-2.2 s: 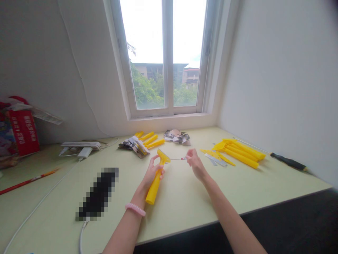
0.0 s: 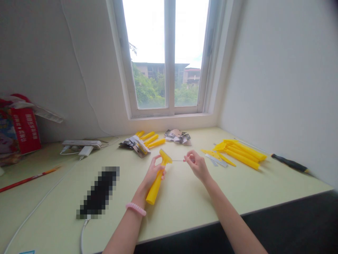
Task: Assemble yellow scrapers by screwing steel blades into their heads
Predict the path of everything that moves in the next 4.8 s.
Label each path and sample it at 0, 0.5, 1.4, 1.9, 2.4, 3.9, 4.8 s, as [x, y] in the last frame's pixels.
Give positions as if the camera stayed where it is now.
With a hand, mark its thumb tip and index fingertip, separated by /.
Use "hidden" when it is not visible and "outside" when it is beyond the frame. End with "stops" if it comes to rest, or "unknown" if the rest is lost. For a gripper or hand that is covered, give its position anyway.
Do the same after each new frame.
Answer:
right hand: [186, 157]/[187, 158] [185, 158]/[186, 159] [160, 156]/[155, 151] [117, 175]/[117, 170] [111, 178]/[104, 173] [167, 147]/[159, 144] [171, 156]/[171, 157]

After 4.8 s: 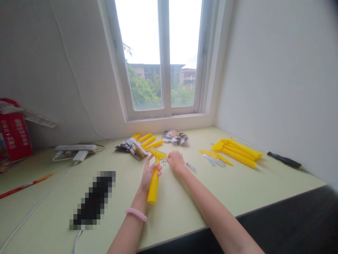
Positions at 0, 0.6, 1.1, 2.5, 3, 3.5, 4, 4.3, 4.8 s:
small clear-handled screwdriver: [188, 164] [188, 164] hidden hidden [187, 164] [183, 155] [180, 156] stops
tiny metal screw: hidden [170, 161] [172, 152] hidden hidden hidden hidden hidden hidden
left hand: [160, 162]/[153, 154] [161, 164]/[155, 154] [164, 166]/[160, 156] [163, 166]/[158, 156] [162, 166]/[158, 157] [165, 168]/[162, 158] stops
right hand: [169, 158]/[168, 159] [172, 160]/[169, 162] [171, 152]/[172, 153] [175, 154]/[174, 154] [192, 166]/[194, 167] [193, 156]/[191, 153] [189, 157]/[186, 155] stops

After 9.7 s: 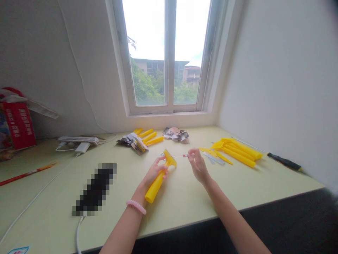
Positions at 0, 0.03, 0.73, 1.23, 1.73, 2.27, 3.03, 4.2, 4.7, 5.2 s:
small clear-handled screwdriver: [184, 156] [184, 156] [185, 156] [185, 156] [184, 155] [184, 154] [185, 154] [196, 150] [190, 157] [192, 158]
left hand: [168, 167]/[166, 157] [168, 167]/[166, 157] [169, 167]/[166, 157] [169, 167]/[166, 157] [169, 167]/[166, 157] [168, 167]/[166, 157] [169, 167]/[167, 157] [164, 161]/[160, 153] [163, 161]/[164, 154] [161, 159]/[164, 156]
right hand: [190, 155]/[189, 155] [190, 156]/[189, 156] [189, 156]/[188, 155] [188, 156]/[188, 156] [189, 156]/[189, 156] [189, 155]/[189, 155] [188, 155]/[188, 156] [198, 152]/[196, 149] [187, 154]/[186, 151] [189, 134]/[187, 133]

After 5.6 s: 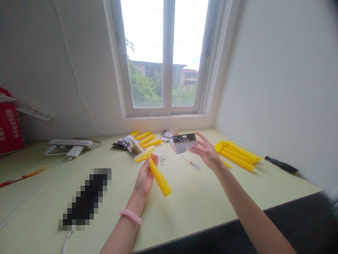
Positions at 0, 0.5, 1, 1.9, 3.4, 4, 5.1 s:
yellow plastic scraper: [156, 172] [156, 169] [177, 180] [188, 189] [156, 144] [148, 149] [149, 144]
black and white cardboard sleeve: [184, 143] [174, 181] [172, 170] [171, 176] [148, 154] [136, 152] [139, 146]
left hand: [149, 160]/[151, 154] [148, 159]/[149, 152] [167, 167]/[169, 160] [173, 174]/[169, 161] [147, 151]/[144, 145] [135, 152]/[135, 149] [140, 145]/[134, 140]
right hand: [194, 145]/[194, 133] [185, 179]/[177, 173] [180, 167]/[176, 164] [178, 176]/[178, 163] [198, 170]/[190, 167] [200, 170]/[194, 169] [235, 157]/[235, 156]

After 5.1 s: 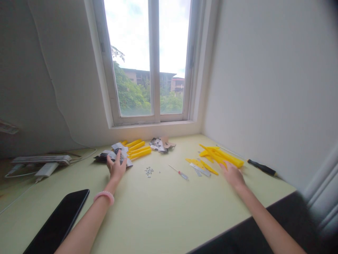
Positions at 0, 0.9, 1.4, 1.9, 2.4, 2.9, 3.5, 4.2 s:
yellow plastic scraper: [219, 160] [155, 190] [151, 204] [151, 204] [153, 206] [153, 207] [153, 210] [152, 213]
steel scraper blade: hidden hidden [195, 168] [190, 163] [166, 160] [167, 163] stops
left hand: [126, 157]/[120, 151] [143, 170]/[144, 163] [148, 174]/[151, 173] [149, 175]/[151, 175] [150, 176]/[152, 176] [149, 176]/[152, 177] [151, 178]/[154, 178] [151, 179]/[156, 181]
right hand: [222, 164]/[222, 162] [161, 202]/[158, 188] [202, 170]/[201, 170] [192, 165]/[191, 166] [164, 166]/[165, 159] [163, 167]/[167, 162] stops

